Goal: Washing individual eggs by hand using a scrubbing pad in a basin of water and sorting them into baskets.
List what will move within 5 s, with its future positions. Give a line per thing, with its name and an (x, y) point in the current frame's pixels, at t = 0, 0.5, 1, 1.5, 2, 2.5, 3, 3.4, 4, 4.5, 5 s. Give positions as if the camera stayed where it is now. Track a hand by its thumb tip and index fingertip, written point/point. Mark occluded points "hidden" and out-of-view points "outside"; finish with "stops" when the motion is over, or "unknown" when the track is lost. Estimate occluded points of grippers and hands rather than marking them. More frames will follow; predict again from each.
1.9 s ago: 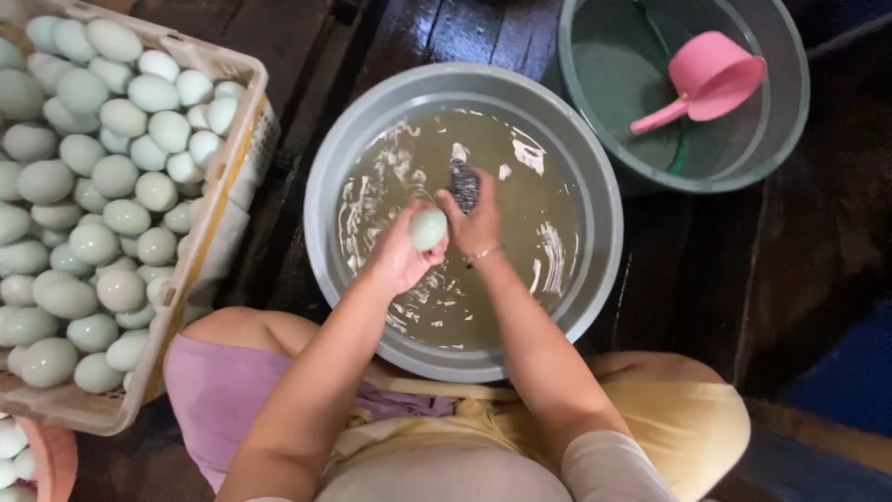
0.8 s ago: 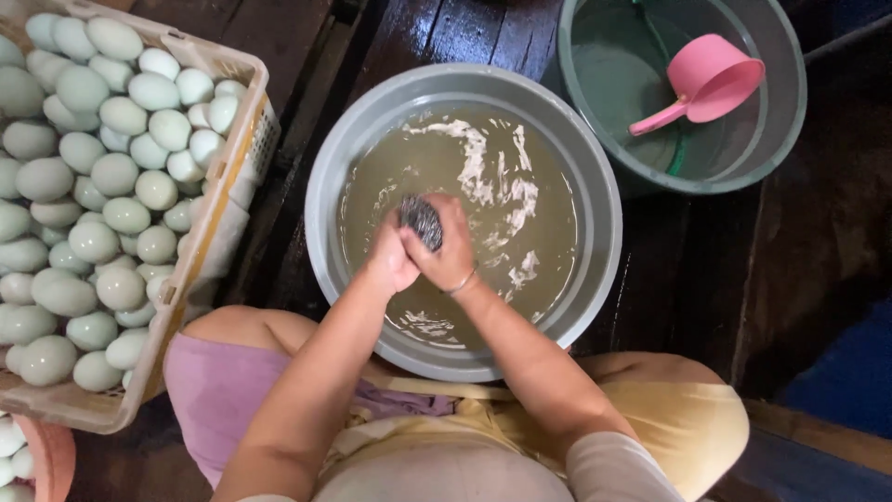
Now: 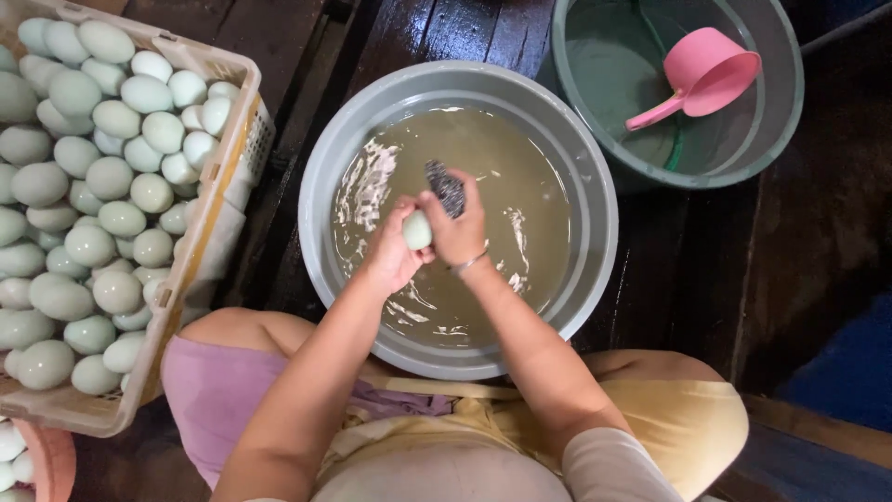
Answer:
steel wool scrubbing pad: (445, 188) (448, 201) (415, 216) (439, 191) (454, 183) (431, 207) (443, 194) (451, 185) (446, 187) (457, 183) (416, 218)
pale green duck egg: (417, 229) (410, 216) (411, 221) (411, 227) (418, 226) (403, 214) (414, 226) stops
left hand: (412, 199)/(421, 209) (391, 186)/(398, 205) (391, 187)/(410, 201) (405, 192)/(422, 215) (409, 192)/(433, 194) (391, 187)/(414, 202) (406, 190)/(422, 214) (410, 193)/(425, 211) (412, 196)/(424, 215) (411, 193)/(430, 216) (394, 201)/(413, 209)
right hand: (421, 195)/(444, 171) (431, 205)/(446, 180) (400, 217)/(416, 195) (414, 194)/(426, 181) (436, 188)/(456, 173) (417, 213)/(432, 190) (424, 193)/(445, 176) (432, 190)/(451, 175) (429, 187)/(451, 171) (433, 189)/(472, 163) (397, 228)/(415, 191)

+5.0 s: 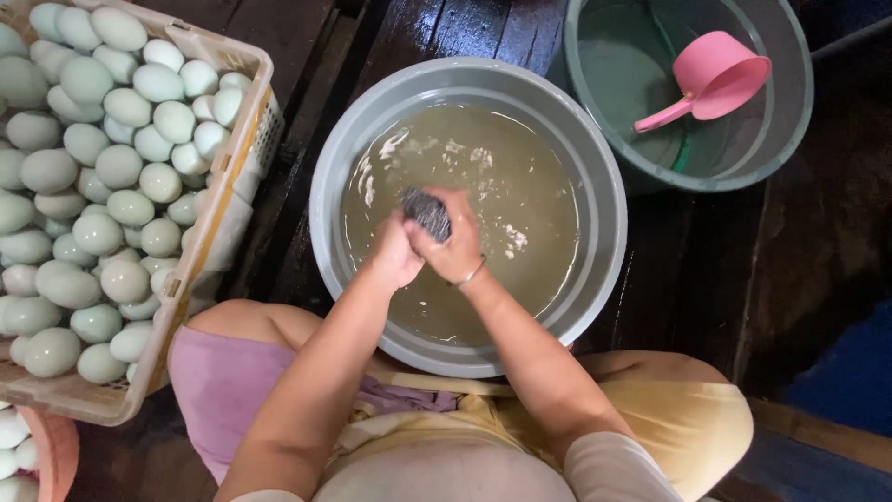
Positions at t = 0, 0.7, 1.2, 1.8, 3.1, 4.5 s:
steel wool scrubbing pad: (426, 215) (440, 198) (436, 202) (467, 196) (425, 211) (449, 204)
left hand: (405, 197)/(423, 206) (413, 191)/(420, 201) (414, 193)/(423, 201) (404, 183)/(429, 202) (405, 192)/(421, 200) (426, 190)/(432, 194)
right hand: (407, 224)/(426, 188) (421, 202)/(443, 175) (421, 206)/(448, 181) (447, 202)/(465, 184) (441, 190)/(458, 166) (431, 208)/(450, 180)

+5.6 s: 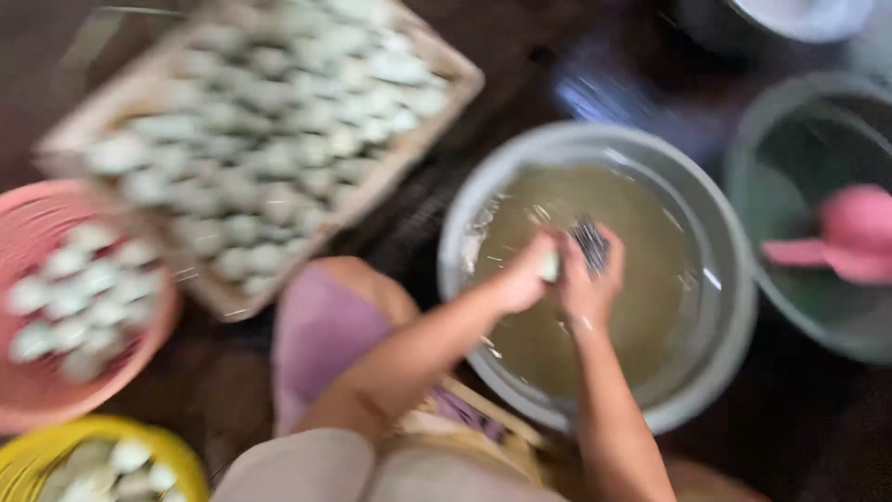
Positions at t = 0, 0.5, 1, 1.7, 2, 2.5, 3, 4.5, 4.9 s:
steel wool scrubbing pad: (590, 247) (598, 242) hidden hidden hidden hidden (607, 266) (605, 272) (605, 273)
pale green duck egg: (551, 265) (551, 269) hidden hidden hidden hidden (503, 192) (252, 182) (231, 197)
left hand: (561, 233)/(568, 240) (554, 239)/(560, 253) (553, 292)/(543, 288) (533, 300)/(558, 279) (559, 270)/(543, 254) (556, 315)/(571, 293) (523, 198)/(512, 178) (280, 222)/(273, 185) (279, 226)/(272, 189)
right hand: (571, 237)/(599, 229) (579, 239)/(608, 230) (559, 294)/(569, 294) (584, 294)/(600, 292) (613, 290)/(614, 280) (603, 282)/(628, 268) (593, 283)/(614, 263) (599, 290)/(617, 264) (587, 283)/(605, 272)

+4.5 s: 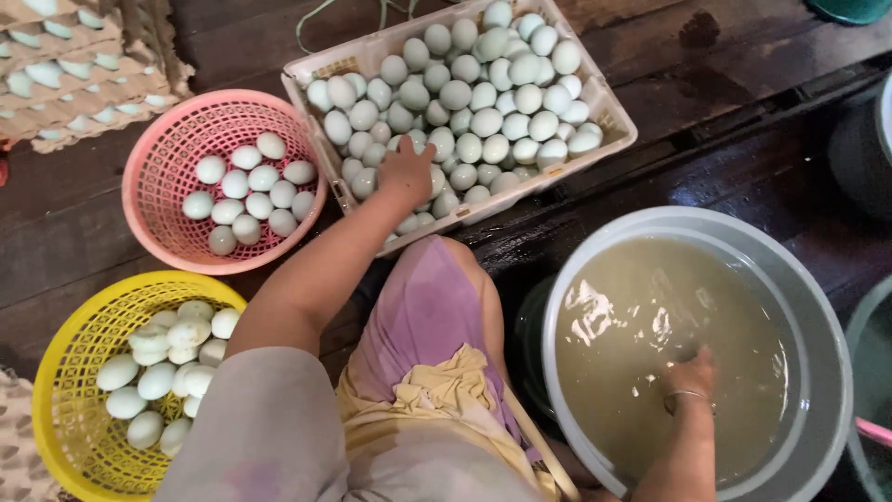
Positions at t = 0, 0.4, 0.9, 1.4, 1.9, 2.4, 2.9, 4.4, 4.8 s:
pale green duck egg: (415, 142) (397, 147) hidden hidden hidden hidden hidden hidden hidden
handful of pale duck eggs: (259, 206) (259, 206) (255, 207) (262, 210) (264, 210) (266, 210) (290, 137) hidden hidden
left hand: (421, 183)/(428, 152) (422, 185)/(427, 154) (291, 228)/(261, 194) (295, 231)/(275, 205) (299, 224)/(285, 212) (311, 228)/(284, 215) (332, 139)/(294, 121) (247, 197)/(186, 192) (259, 216)/(211, 194)
right hand: (671, 364)/(697, 348) (661, 353)/(682, 351) (669, 367)/(694, 343) (661, 362)/(679, 358) (656, 354)/(686, 350) (656, 359)/(682, 352) (656, 355)/(680, 343) (653, 354)/(691, 345) (651, 355)/(682, 348)

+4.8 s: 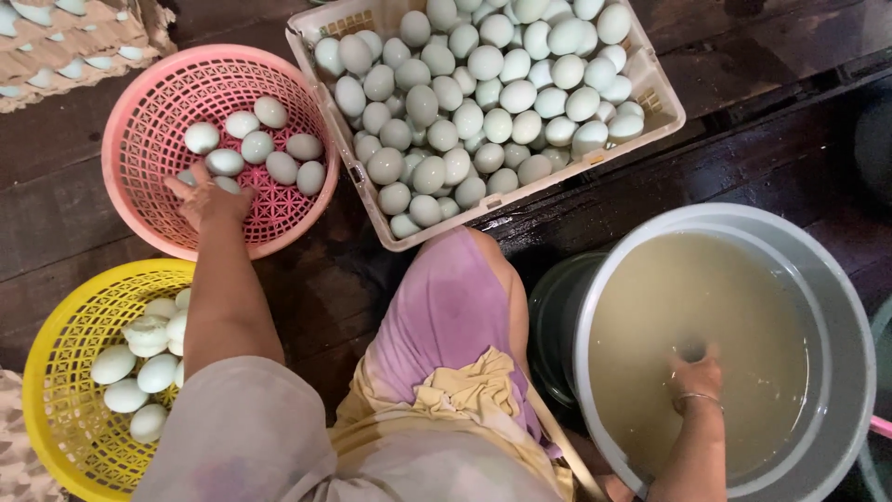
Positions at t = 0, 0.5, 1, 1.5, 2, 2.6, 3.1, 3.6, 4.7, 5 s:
steel wool scrubbing pad: (691, 349) (694, 349) (685, 347) hidden hidden hidden hidden hidden (716, 330) (723, 311)
handful of pale green duck eggs: (208, 184) (226, 193) (246, 200) (230, 197) (412, 96) (540, 136) (539, 143) (534, 136) hidden hidden
pale blue-green duck egg: hidden hidden hidden hidden hidden hidden hidden hidden (667, 301) (677, 321)
left hand: (257, 190)/(201, 164) (266, 184)/(213, 172) (282, 197)/(222, 177) (244, 174)/(222, 176) (424, 125)/(401, 71) (510, 163)/(522, 152) (499, 167)/(518, 158) (484, 166)/(522, 136) (678, 275)/(681, 303) (698, 298)/(693, 312)
right hand: (669, 349)/(700, 342) (673, 349)/(708, 344) (665, 350)/(688, 345) (650, 365)/(651, 353) (652, 374)/(671, 357) (673, 390)/(670, 385) (651, 371)/(645, 381) (648, 367)/(647, 369) (697, 317)/(709, 322) (714, 303)/(725, 304)

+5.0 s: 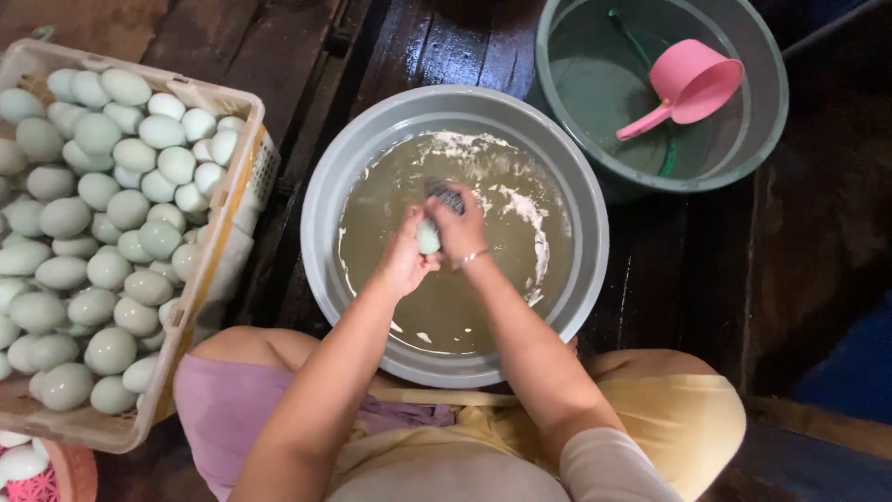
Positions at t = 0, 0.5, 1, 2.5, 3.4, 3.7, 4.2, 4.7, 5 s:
steel wool scrubbing pad: (445, 197) (431, 218) (453, 190) (459, 195) (443, 202) (443, 201) (460, 192) (439, 200) (427, 212)
left hand: (421, 207)/(430, 219) (416, 207)/(429, 207) (426, 213)/(435, 223) (410, 196)/(436, 221) (407, 205)/(423, 219) (409, 203)/(422, 216) (421, 204)/(445, 208) (406, 198)/(420, 217) (403, 201)/(424, 204)
right hand: (429, 201)/(445, 188) (436, 195)/(451, 184) (437, 195)/(455, 182) (441, 204)/(470, 187) (426, 198)/(445, 186) (421, 210)/(442, 193) (440, 202)/(466, 188) (414, 202)/(434, 193) (440, 199)/(450, 200)

